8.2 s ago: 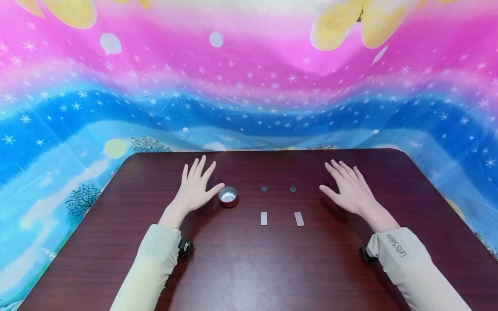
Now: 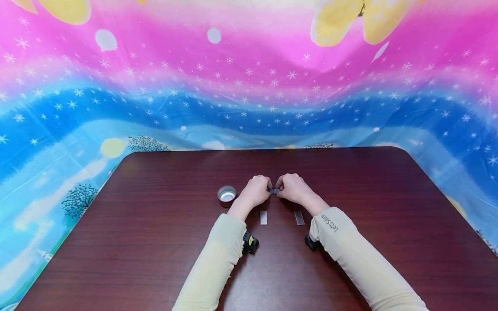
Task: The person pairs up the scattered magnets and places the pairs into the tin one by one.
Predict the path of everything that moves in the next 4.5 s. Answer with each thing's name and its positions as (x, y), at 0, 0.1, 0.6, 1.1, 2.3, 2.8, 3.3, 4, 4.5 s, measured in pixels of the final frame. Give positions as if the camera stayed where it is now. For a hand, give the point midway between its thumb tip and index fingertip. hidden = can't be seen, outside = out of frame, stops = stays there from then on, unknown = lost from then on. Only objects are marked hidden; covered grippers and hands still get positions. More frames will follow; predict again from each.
left hand: (273, 190) (273, 190) (268, 189) (262, 184) (238, 190) (233, 196) stops

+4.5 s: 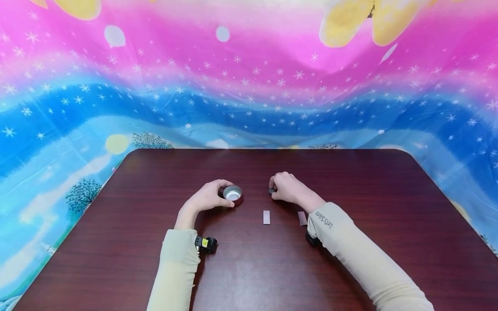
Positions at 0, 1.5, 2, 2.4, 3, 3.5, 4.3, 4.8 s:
dark round magnet: (271, 191) (245, 188) (237, 188) (234, 188) (228, 189) (228, 192) hidden hidden
dark round magnet: (275, 190) (250, 188) (242, 188) (239, 188) (234, 189) (233, 192) hidden hidden
right hand: (274, 193) (248, 190) (240, 190) (237, 191) (230, 190) (231, 193) (232, 194) (235, 192)

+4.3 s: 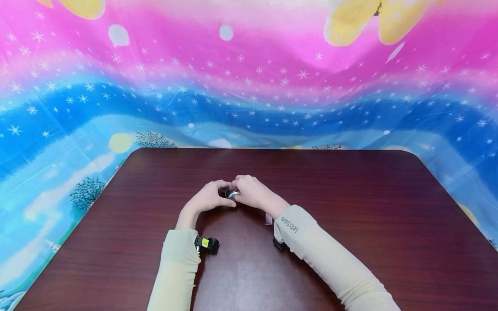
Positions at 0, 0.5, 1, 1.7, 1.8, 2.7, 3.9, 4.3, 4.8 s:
left hand: (239, 196) (239, 195) (238, 195) (239, 193) (239, 193) (250, 197) (269, 212) (274, 217) (275, 220)
right hand: (234, 194) (237, 192) (241, 192) (249, 195) (251, 196) (269, 202) (286, 208) (292, 213) (297, 217)

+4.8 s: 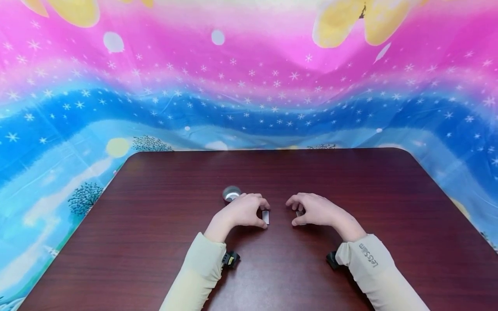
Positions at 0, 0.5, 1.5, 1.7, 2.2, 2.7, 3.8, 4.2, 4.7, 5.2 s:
silver rectangular magnet: (300, 215) (301, 217) (300, 217) (300, 217) (297, 216) (294, 215) (286, 217) (281, 216) stops
right hand: (293, 215) (297, 218) (301, 219) (302, 219) (300, 217) (296, 217) (288, 219) (284, 218) stops

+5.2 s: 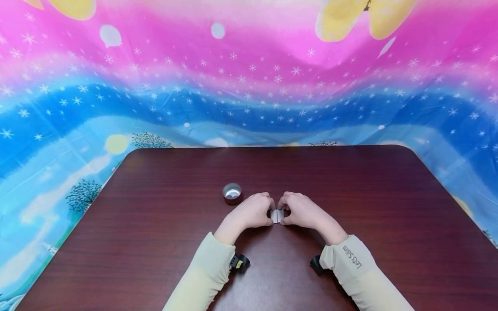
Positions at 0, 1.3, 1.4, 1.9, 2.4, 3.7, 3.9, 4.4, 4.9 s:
left hand: (275, 217) (274, 217) (273, 216) (267, 207) (256, 196) (239, 191) (238, 192) (240, 194) (241, 196)

